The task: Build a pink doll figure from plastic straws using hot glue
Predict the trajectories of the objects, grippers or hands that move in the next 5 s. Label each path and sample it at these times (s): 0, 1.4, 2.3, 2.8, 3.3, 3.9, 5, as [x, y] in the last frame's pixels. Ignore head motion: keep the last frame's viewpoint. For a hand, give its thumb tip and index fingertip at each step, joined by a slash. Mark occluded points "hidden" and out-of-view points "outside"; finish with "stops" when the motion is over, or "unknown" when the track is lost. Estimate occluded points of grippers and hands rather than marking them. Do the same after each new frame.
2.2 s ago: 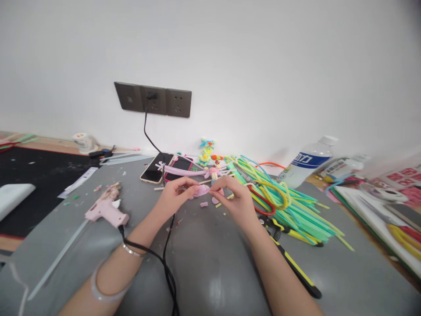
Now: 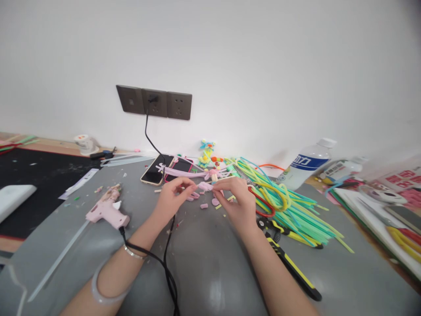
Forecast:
rounded pink doll part: [205, 187] [219, 182] [217, 184] hidden hidden hidden hidden
flat pink straw panel: hidden [209, 215] [199, 212] stops
left hand: [197, 186]/[196, 190] [204, 213]/[202, 215] [191, 196]/[191, 193] [189, 200]/[198, 193] [191, 196]/[195, 192] [195, 187]/[191, 197] [201, 193]/[197, 193]
right hand: [216, 188]/[214, 192] [219, 182]/[219, 185] [219, 184]/[216, 187] [207, 203]/[198, 204] [204, 205]/[201, 209] [204, 192]/[206, 191] [201, 194]/[201, 196]

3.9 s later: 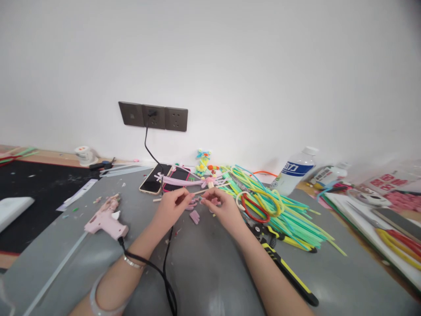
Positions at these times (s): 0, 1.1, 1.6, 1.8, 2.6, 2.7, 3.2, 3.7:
left hand: [193, 195]/[189, 205] [199, 201]/[195, 201] [198, 201]/[196, 201] [198, 200]/[196, 201] [195, 197]/[193, 197] stops
right hand: [202, 199]/[203, 199] [198, 202]/[199, 203] [199, 201]/[199, 202] [199, 201]/[199, 202] [198, 214]/[192, 215] [198, 216]/[193, 215] [197, 216]/[194, 217] [196, 217]/[194, 213]

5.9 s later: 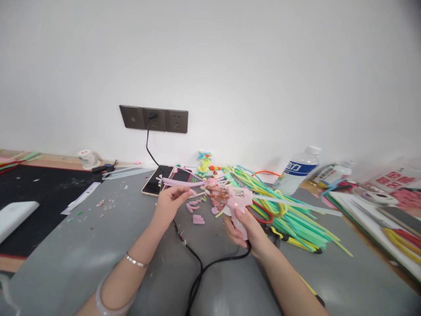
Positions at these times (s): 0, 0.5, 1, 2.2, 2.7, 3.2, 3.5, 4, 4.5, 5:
pink hot glue gun: [233, 202] [229, 204] [228, 204] [230, 204] [245, 188] [129, 181] [94, 225] [101, 233] stops
small pink straw piece: [193, 192] [194, 194] [194, 194] [192, 192] [193, 194] [196, 201] [198, 204] [191, 191] [191, 192] [194, 194]
rounded pink doll part: [195, 205] [195, 205] [195, 205] [195, 205] [195, 205] [195, 205] [195, 205] [195, 205] [195, 202] [209, 188]
left hand: [193, 192]/[191, 192] [194, 194]/[193, 195] [194, 195]/[193, 196] [191, 191]/[189, 192] [193, 194]/[192, 194] [198, 196]/[192, 201] [201, 205]/[198, 207] [192, 192]/[189, 195] [191, 191]/[189, 193] [195, 194]/[192, 195]
right hand: [235, 208]/[225, 218] [230, 212]/[217, 216] [230, 211]/[219, 218] [231, 211]/[220, 218] [250, 191]/[247, 221] [121, 194]/[131, 186] [99, 250]/[109, 205] [118, 266]/[124, 257] [195, 203]/[193, 204] [205, 192]/[203, 190]

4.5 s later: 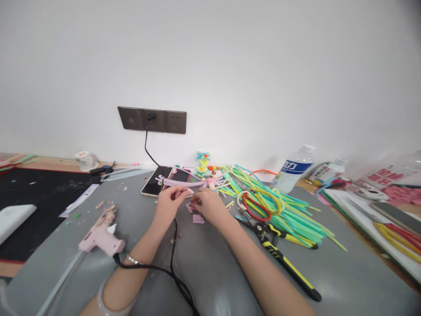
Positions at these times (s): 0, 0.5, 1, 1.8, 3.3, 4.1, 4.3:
small pink straw piece: [190, 191] [193, 194] [198, 201] [198, 201] [196, 199] stops
rounded pink doll part: [194, 202] [208, 187] [208, 196] [200, 199] [198, 198] stops
left hand: [190, 191]/[188, 193] [194, 194]/[191, 195] [199, 201]/[197, 202] [198, 201]/[197, 202] [198, 199]/[196, 202] stops
right hand: [194, 203]/[193, 204] [204, 191]/[202, 189] [207, 197]/[208, 197] [201, 199]/[201, 200] stops

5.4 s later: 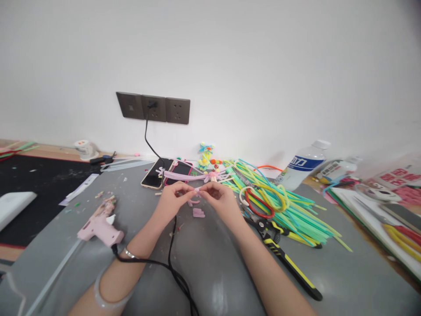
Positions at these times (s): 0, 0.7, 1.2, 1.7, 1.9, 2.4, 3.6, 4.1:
small pink straw piece: [196, 190] [196, 189] [196, 190] [197, 190] [198, 192] [204, 202] stops
rounded pink doll part: [197, 190] [198, 191] [198, 192] [199, 192] [200, 193] [205, 203] stops
left hand: [197, 191]/[195, 195] [194, 189]/[192, 190] [194, 189]/[192, 191] [194, 189]/[193, 191] [197, 193]/[196, 194] [202, 201]/[201, 203] stops
right hand: [199, 192]/[201, 193] [202, 222]/[197, 213] [201, 209]/[199, 212] [203, 209]/[202, 213] [200, 212]/[203, 212] [206, 202]/[207, 202] stops

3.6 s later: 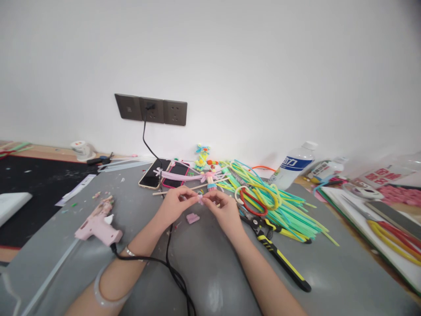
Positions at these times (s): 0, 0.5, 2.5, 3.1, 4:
pink hot glue gun: [97, 226] [97, 226] [189, 161] [223, 191] [223, 192]
small pink straw piece: [200, 199] [200, 199] hidden [191, 182] [190, 182]
rounded pink doll part: [201, 200] [201, 200] hidden [193, 182] [192, 183]
left hand: [199, 198]/[198, 200] [199, 197]/[198, 199] [185, 177]/[186, 183] [190, 183]/[188, 182] [190, 183]/[187, 183]
right hand: [203, 198]/[202, 201] [203, 198]/[202, 200] [195, 172]/[178, 176] [224, 195]/[213, 203] [222, 196]/[213, 205]

